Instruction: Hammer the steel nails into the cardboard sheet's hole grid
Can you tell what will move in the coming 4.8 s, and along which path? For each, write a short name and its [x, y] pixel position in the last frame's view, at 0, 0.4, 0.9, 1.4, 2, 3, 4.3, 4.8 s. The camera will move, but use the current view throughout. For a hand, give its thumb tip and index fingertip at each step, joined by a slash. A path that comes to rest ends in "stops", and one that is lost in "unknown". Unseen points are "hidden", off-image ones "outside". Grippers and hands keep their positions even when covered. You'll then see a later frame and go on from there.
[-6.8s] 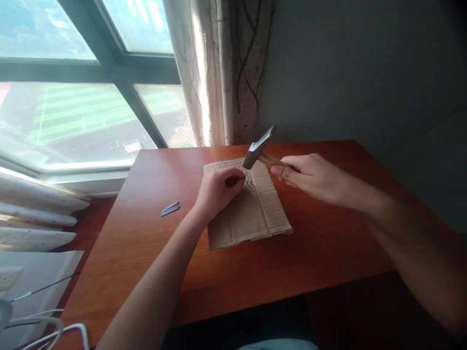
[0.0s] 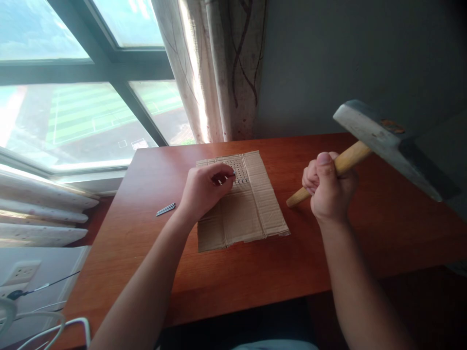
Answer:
hammer with wooden handle: [353, 155] [304, 158] [259, 155] [258, 159] [257, 165] [252, 174] [348, 149] [352, 149]
left hand: [232, 179]/[233, 178] [231, 181]/[233, 179] [233, 181]/[235, 181] [232, 182]/[236, 183] [232, 187]/[232, 179] [233, 188]/[230, 179] [175, 182]/[179, 183] unknown
right hand: [322, 154]/[327, 181] [288, 158]/[300, 177] [258, 160]/[283, 178] [256, 167]/[282, 184] [258, 170]/[282, 187] [250, 179]/[271, 193] [321, 151]/[325, 176] [325, 150]/[326, 177]

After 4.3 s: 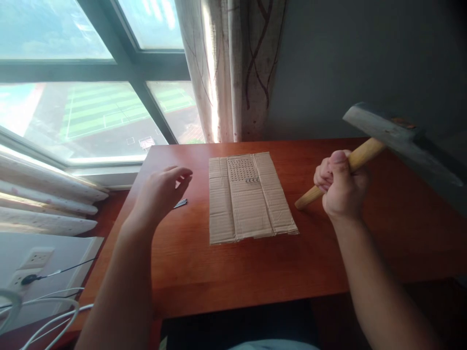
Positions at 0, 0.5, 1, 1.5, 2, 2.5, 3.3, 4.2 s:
hammer with wooden handle: [366, 153] [369, 153] [369, 154] [368, 153] [368, 154] [368, 154] [334, 157] [270, 157]
steel nail: hidden hidden [181, 196] [240, 173] [243, 176] stops
right hand: [338, 153]/[340, 178] [342, 152]/[340, 179] [339, 153]/[341, 178] [337, 154]/[340, 180] [337, 153]/[341, 179] [337, 154]/[341, 178] [314, 155]/[321, 179] [266, 164]/[289, 181]

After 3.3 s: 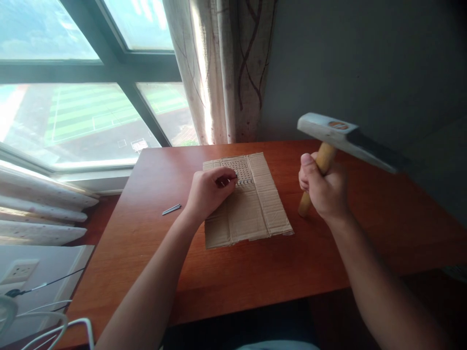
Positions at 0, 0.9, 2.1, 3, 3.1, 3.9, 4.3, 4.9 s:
hammer with wooden handle: [325, 157] [263, 159] [256, 171] [257, 173] [268, 163] [345, 156] [352, 159] [362, 159]
left hand: [233, 182]/[235, 180] [234, 183]/[237, 183] [234, 188]/[232, 180] [234, 188]/[232, 181] [234, 189]/[232, 181] [197, 174]/[200, 170] [175, 205]/[177, 208] [172, 203]/[171, 208]
right hand: [306, 156]/[313, 179] [259, 166]/[283, 182] [254, 177]/[275, 191] [255, 180]/[275, 193] [266, 170]/[285, 184] [328, 157]/[327, 185] [330, 161]/[329, 187] [340, 161]/[337, 184]

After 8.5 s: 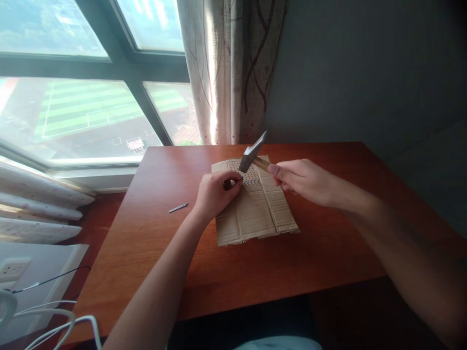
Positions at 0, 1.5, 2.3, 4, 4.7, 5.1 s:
hammer with wooden handle: [264, 165] [259, 176] [264, 171] [369, 160] stops
steel nail: [178, 207] [178, 207] [178, 207] hidden [192, 198] [221, 180]
right hand: [267, 170]/[281, 189] [261, 179]/[279, 195] [267, 174]/[279, 192] [344, 159]/[341, 183] stops

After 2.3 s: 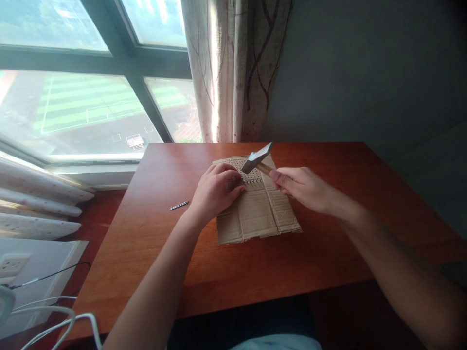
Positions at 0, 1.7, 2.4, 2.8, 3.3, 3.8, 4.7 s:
hammer with wooden handle: [267, 170] [373, 160] [374, 160] [375, 160] [375, 159] [376, 160] [289, 161]
steel nail: [179, 204] hidden [193, 196] [223, 178] [241, 177] stops
right hand: [270, 173]/[282, 192] [349, 158]/[344, 183] [349, 160]/[347, 185] [350, 160]/[346, 185] [349, 159]/[346, 184] [349, 159]/[347, 185] [290, 167]/[297, 183]

